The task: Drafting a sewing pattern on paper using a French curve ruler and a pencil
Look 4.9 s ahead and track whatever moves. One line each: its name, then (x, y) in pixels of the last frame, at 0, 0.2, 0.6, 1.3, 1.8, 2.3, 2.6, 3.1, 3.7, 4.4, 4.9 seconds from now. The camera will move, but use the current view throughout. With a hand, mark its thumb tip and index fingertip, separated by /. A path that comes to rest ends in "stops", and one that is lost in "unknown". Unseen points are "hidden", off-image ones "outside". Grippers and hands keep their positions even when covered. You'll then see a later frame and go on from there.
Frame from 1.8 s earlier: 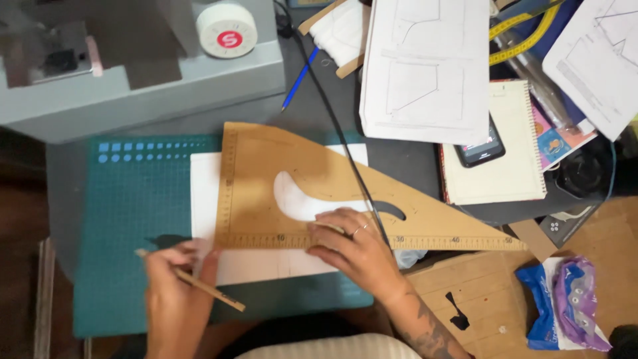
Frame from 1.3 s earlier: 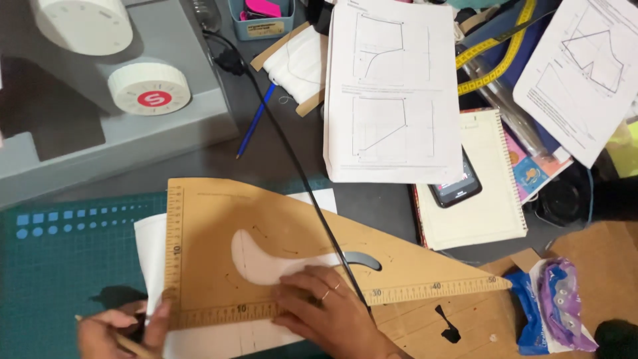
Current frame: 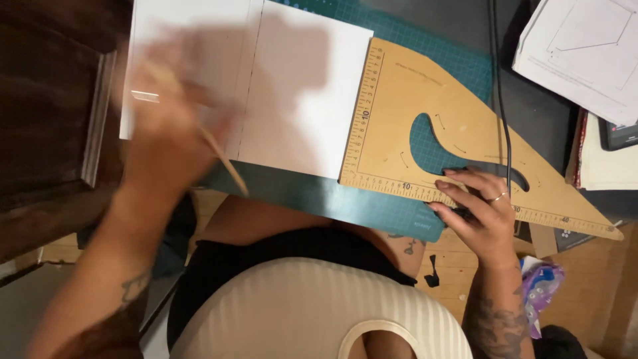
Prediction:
wooden pencil: (202, 132) (272, 176) (270, 174) (270, 172) (270, 172) (271, 172) (270, 172) (270, 173) (270, 173) (269, 173) (282, 128)
left hand: (226, 108)/(206, 102) (305, 179)/(301, 131) (305, 171)/(299, 132) (304, 169)/(298, 128) (305, 169)/(298, 128) (304, 169)/(297, 130) (305, 168)/(297, 131) (305, 169)/(297, 130) (305, 169)/(297, 130) (304, 170)/(296, 131) (342, 124)/(346, 134)
right hand: (429, 203)/(441, 186) (428, 200)/(440, 184) (427, 198)/(440, 185) (430, 195)/(441, 184) (429, 194)/(438, 184) (430, 193)/(438, 185) (430, 193)/(438, 184) (429, 193)/(438, 185) (430, 193)/(439, 185) (429, 194)/(437, 184) (374, 212)/(378, 171)

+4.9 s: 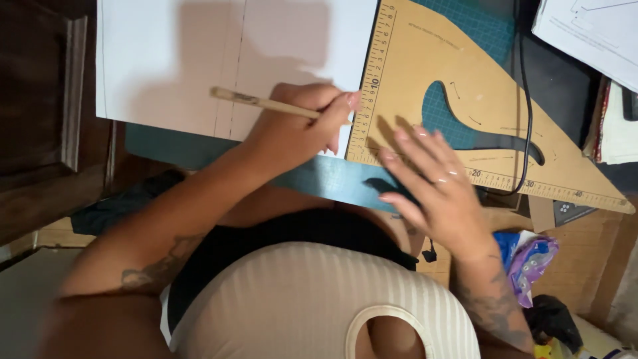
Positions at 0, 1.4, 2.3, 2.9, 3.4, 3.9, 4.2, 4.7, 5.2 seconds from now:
tan French curve ruler: (465, 116) (465, 114) (469, 118) (461, 118) (470, 120) (472, 122) (504, 112) (525, 113) (528, 114)
wooden pencil: (281, 107) (267, 103) (156, 158) (101, 74) outside outside outside outside (281, 86)
white drafting paper sheet: (235, 58) (235, 58) (235, 58) (243, 53) (238, 17) (114, 15) (288, 54) (339, 65) (354, 65)
left hand: (348, 101)/(352, 113) (331, 102)/(341, 119) (154, 82)/(171, 78) (110, 49)/(65, 16) outside outside outside outside (320, 102)/(304, 10)
right hand: (381, 196)/(386, 152) (367, 179)/(364, 153) (415, 182)/(429, 156) (423, 182)/(443, 157) (442, 192)/(452, 166) (433, 183)/(450, 154) (459, 158)/(480, 134) (451, 167)/(462, 144) (341, 207)/(351, 176)

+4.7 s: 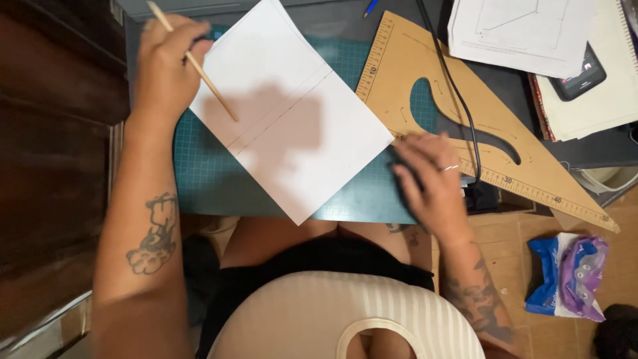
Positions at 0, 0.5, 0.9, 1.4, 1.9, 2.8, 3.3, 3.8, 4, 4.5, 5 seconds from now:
tan French curve ruler: (449, 112) (451, 112) (451, 112) (451, 112) (456, 109) (400, 115) (314, 112) stops
wooden pencil: (193, 62) (249, 138) (235, 149) (225, 145) (206, 94) (201, 81) (200, 83) (202, 87) (194, 83) (318, 208) (302, 277)
white drafting paper sheet: (282, 113) (278, 110) (275, 120) (274, 117) (277, 114) (268, 127) (257, 129) stops
printed pattern instruction sheets: (518, 20) (518, 20) (518, 20) (518, 20) (518, 20) (518, 20) (518, 20) outside outside (492, 118) (481, 156)
left hand: (206, 40)/(206, 22) (282, 143)/(254, 84) (267, 156)/(250, 104) (257, 133)/(247, 99) (235, 84)/(199, 52) (237, 89)/(207, 38) (227, 73)/(209, 44) (225, 73)/(208, 45) (217, 68)/(201, 45) (380, 153)/(369, 123) (377, 200)/(382, 197)
right hand: (395, 167)/(395, 146) (319, 223)/(317, 193) (316, 232)/(304, 216) (382, 180)/(394, 147) (419, 155)/(429, 126) (380, 170)/(376, 146) (545, 41)/(576, 12) outside outside (570, 168)/(579, 172) (539, 228)/(589, 181)

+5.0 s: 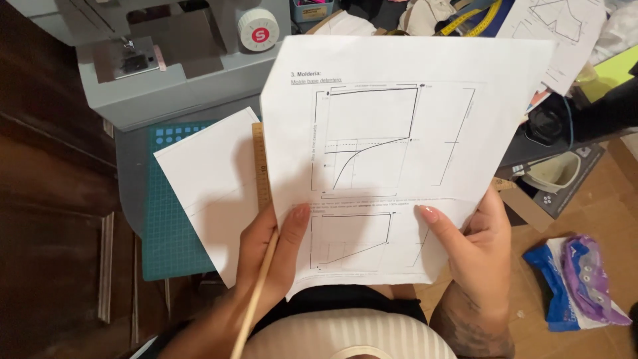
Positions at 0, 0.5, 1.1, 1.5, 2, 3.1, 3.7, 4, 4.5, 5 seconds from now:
wooden pencil: (259, 284) (244, 296) (236, 296) (238, 293) (243, 284) (237, 283) (242, 279) (246, 271) (248, 263) (249, 262)
printed pattern instruction sheets: (384, 170) (396, 181) (385, 180) (384, 176) (382, 174) (376, 169) (377, 168) (375, 165) stops
left hand: (304, 212)/(313, 212) (310, 228)/(314, 231) (285, 220)/(288, 233) (286, 212)/(284, 235) (288, 206)/(281, 233) (283, 205)/(278, 233) (287, 202)/(281, 230) (288, 197)/(283, 223) (291, 193)/(278, 224) (289, 193)/(286, 216)
right hand: (427, 207)/(451, 167) (425, 233)/(468, 178) (418, 235)/(460, 179) (410, 228)/(457, 170) (408, 220)/(451, 168) (397, 216)/(441, 159) (398, 215)/(439, 161) (396, 210)/(435, 155) (394, 207)/(432, 154) (392, 206)/(428, 155)

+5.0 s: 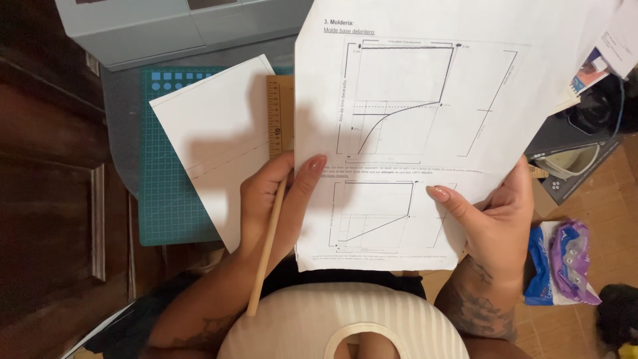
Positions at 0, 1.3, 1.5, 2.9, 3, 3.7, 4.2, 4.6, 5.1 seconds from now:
wooden pencil: (269, 239) (272, 236) (272, 237) (250, 192) (256, 187) (285, 199) stops
printed pattern instruction sheets: (419, 135) (419, 134) (419, 134) (391, 112) (390, 112) (396, 115) stops
left hand: (320, 163)/(313, 190) (322, 163)/(320, 185) (322, 162)/(319, 186) (275, 148)/(239, 110) (296, 158)/(223, 104) (321, 177)/(260, 110) (317, 172)/(261, 108) (326, 178)/(264, 113) (319, 171)/(262, 108)
right hand: (434, 188)/(486, 133) (433, 188)/(486, 134) (434, 188)/(485, 133) (406, 158)/(453, 108) (405, 158)/(452, 109) (411, 162)/(457, 116) (413, 163)/(463, 115) stops

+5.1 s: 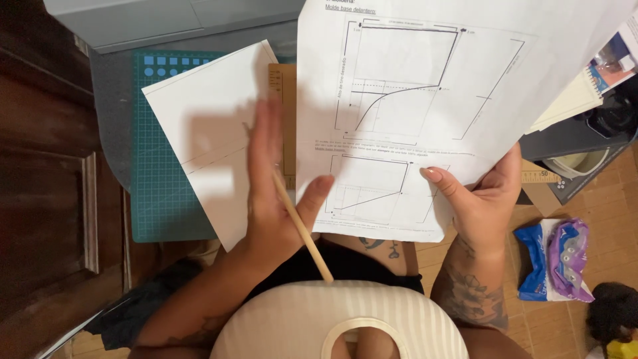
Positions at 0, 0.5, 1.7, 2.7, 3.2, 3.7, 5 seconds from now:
tan French curve ruler: (287, 110) (287, 110) (287, 110) (274, 172) (280, 165) (262, 166) (237, 175)
wooden pencil: (289, 204) (197, 168) (195, 176) (185, 167) (204, 142) (202, 139) (196, 144)
white drafting paper sheet: (229, 145) (229, 145) (234, 147) (215, 153) (244, 130) (234, 127) (222, 121)
printed pattern instruction sheets: (417, 117) (428, 99) (443, 39) (413, 51) stops
left hand: (329, 179)/(268, 107) (219, 139)/(161, 110) (215, 160)/(172, 125) (195, 146)/(176, 121) (216, 124)/(201, 99) (214, 122)/(200, 101) (202, 115)/(188, 99)
right hand: (428, 168)/(487, 120) (440, 149)/(498, 102) (473, 36)/outside (318, 217)/(307, 198) (317, 216)/(309, 201) (314, 219)/(304, 204) (309, 229)/(299, 215)

